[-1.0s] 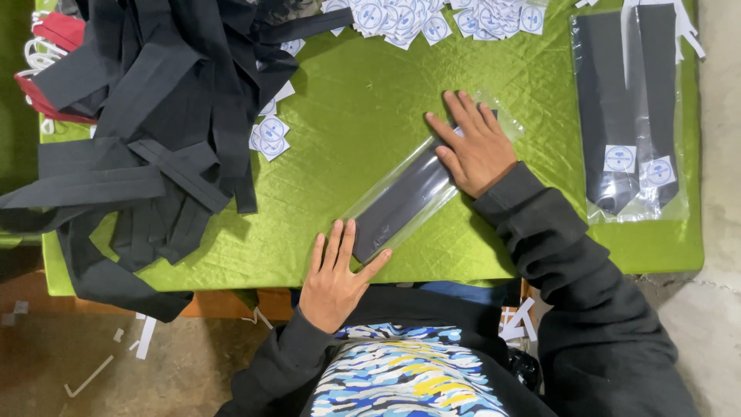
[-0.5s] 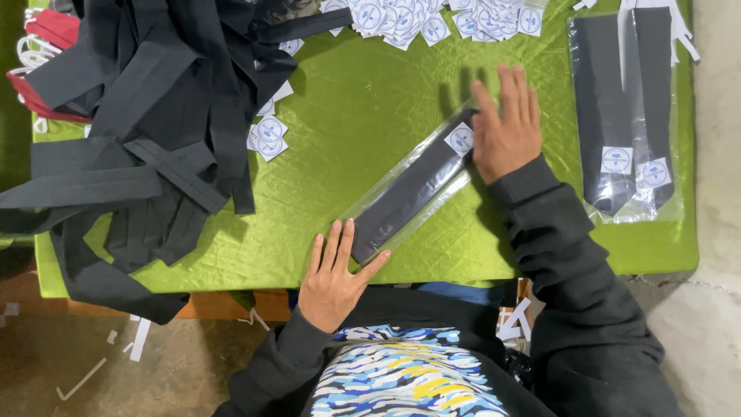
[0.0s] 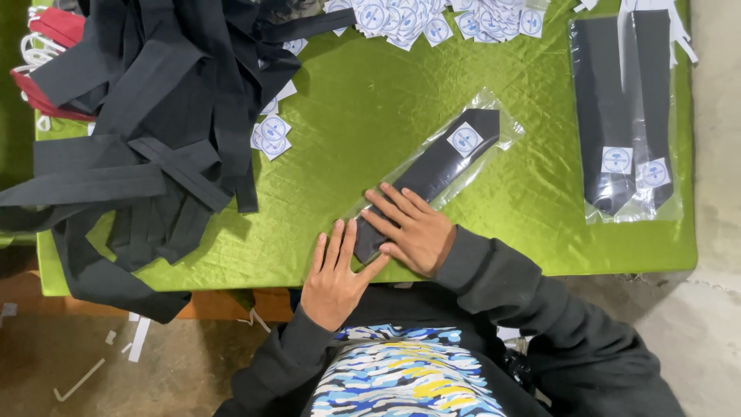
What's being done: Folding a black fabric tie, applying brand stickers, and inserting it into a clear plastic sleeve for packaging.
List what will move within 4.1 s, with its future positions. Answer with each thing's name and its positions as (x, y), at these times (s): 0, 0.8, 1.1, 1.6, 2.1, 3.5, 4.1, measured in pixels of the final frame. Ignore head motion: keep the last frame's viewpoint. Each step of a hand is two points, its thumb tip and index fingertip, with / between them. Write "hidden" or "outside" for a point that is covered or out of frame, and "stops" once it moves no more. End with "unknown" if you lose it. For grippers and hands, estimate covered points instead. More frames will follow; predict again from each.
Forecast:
left hand: (375, 266)/(391, 246) (389, 284)/(388, 249) (381, 278)/(382, 250) (348, 258)/(351, 240) (349, 251)/(339, 226) (376, 284)/(374, 243) (378, 286)/(380, 242)
right hand: (378, 249)/(362, 211) (499, 117)/(510, 82) (510, 112)/(524, 78) (529, 106)/(524, 87) (521, 111)/(522, 92) (375, 248)/(350, 223) (381, 220)/(362, 184)

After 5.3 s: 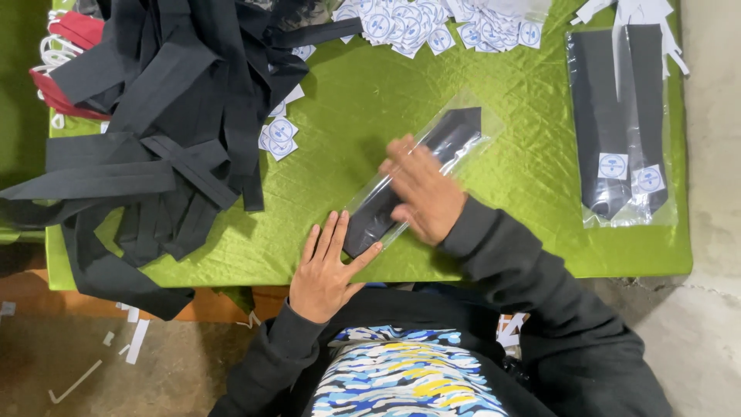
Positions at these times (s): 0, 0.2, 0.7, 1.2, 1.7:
right hand: (392, 217)/(381, 167) (350, 282)/(324, 251) (380, 235)/(362, 194) (441, 144)/(438, 105) (503, 101)/(503, 72)

